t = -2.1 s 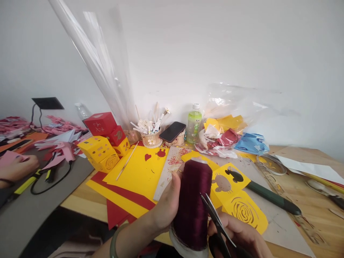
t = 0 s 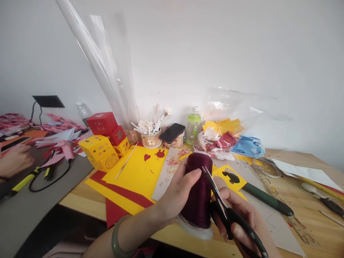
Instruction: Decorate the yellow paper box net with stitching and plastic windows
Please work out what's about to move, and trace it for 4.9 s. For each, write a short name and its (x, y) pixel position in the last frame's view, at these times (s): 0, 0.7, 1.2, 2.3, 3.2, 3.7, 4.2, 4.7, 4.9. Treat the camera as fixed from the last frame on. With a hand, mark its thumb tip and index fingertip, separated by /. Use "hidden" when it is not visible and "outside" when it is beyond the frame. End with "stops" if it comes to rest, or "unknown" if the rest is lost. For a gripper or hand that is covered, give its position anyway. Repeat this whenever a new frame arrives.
maroon thread spool: (197, 193) (189, 185) hidden (176, 171) stops
black-handled scissors: (225, 209) hidden hidden (287, 188) stops
length of maroon thread: hidden hidden hidden hidden hidden (166, 187) (172, 156) (182, 152) (187, 168)
left hand: (201, 167)/(203, 166) (190, 159)/(196, 159) unknown

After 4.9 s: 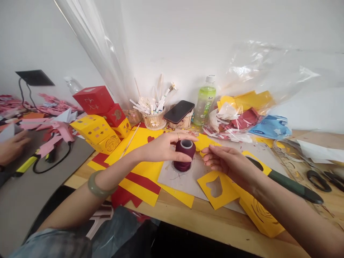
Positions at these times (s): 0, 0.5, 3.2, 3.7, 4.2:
maroon thread spool: (184, 156) (185, 154) (189, 142) stops
length of maroon thread: (199, 152) (187, 172) hidden outside outside
left hand: (190, 153)/(199, 139) (193, 158)/(195, 145) (199, 141)/(198, 134) outside unknown
right hand: (207, 146)/(202, 153) (188, 170)/(189, 172) unknown

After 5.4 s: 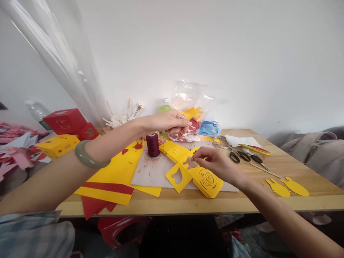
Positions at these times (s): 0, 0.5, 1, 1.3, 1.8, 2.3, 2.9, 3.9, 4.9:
length of maroon thread: (190, 142) (186, 138) (176, 147) (174, 148) (190, 179) (191, 174) (188, 177) (186, 178) (184, 175)
left hand: (192, 126)/(183, 134) (186, 126)/(178, 134) (169, 127)/(162, 135) (162, 132)/(160, 136) (195, 182)/(193, 187) (192, 171)/(184, 175) (191, 177)/(184, 180) (183, 175)/(177, 177) (183, 167)/(176, 169)
right hand: (194, 159)/(192, 163) (199, 142)/(188, 135) (187, 159)/(183, 162) (187, 168)/(187, 170) (188, 179)/(188, 183) (198, 174)/(192, 177) (189, 175)/(190, 183) (191, 177)/(189, 187) (190, 187)/(189, 190)

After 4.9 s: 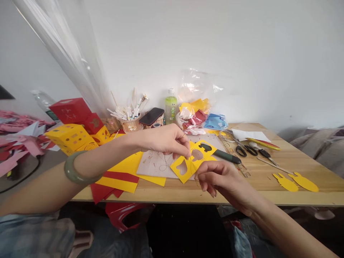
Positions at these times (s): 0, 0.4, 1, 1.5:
length of maroon thread: (193, 166) (194, 162) (190, 149) (173, 134)
left hand: (193, 157)/(184, 159) (192, 151)/(186, 155) (190, 148)/(186, 152) (164, 132)/(164, 135)
right hand: (199, 178)/(198, 180) (197, 176)/(197, 180) (191, 148)/(183, 145) (180, 135)/(187, 145)

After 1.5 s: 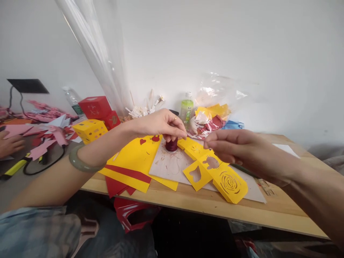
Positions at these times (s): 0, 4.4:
length of maroon thread: (196, 140) (242, 101)
left hand: (185, 137)/(184, 140) (233, 98)/(235, 96)
right hand: (206, 143)/(212, 154) outside/(321, 110)

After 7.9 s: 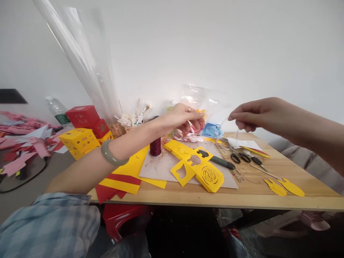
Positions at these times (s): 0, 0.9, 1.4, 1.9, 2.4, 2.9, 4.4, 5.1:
black-handled scissors: (236, 154) hidden hidden (240, 154) (217, 125) (204, 139) (200, 151) (194, 157)
length of maroon thread: (219, 126) (205, 127) (192, 137) (189, 135) (194, 143) (178, 130) (181, 109) (193, 107)
left hand: (203, 115)/(202, 124) (207, 96)/(210, 102) (197, 121)/(192, 122) (191, 123)/(184, 121) (200, 135)/(189, 132) (179, 115)/(173, 117) (184, 89)/(178, 93) (194, 93)/(192, 94)
right hand: (234, 113)/(233, 121) (207, 153)/(207, 162) unknown

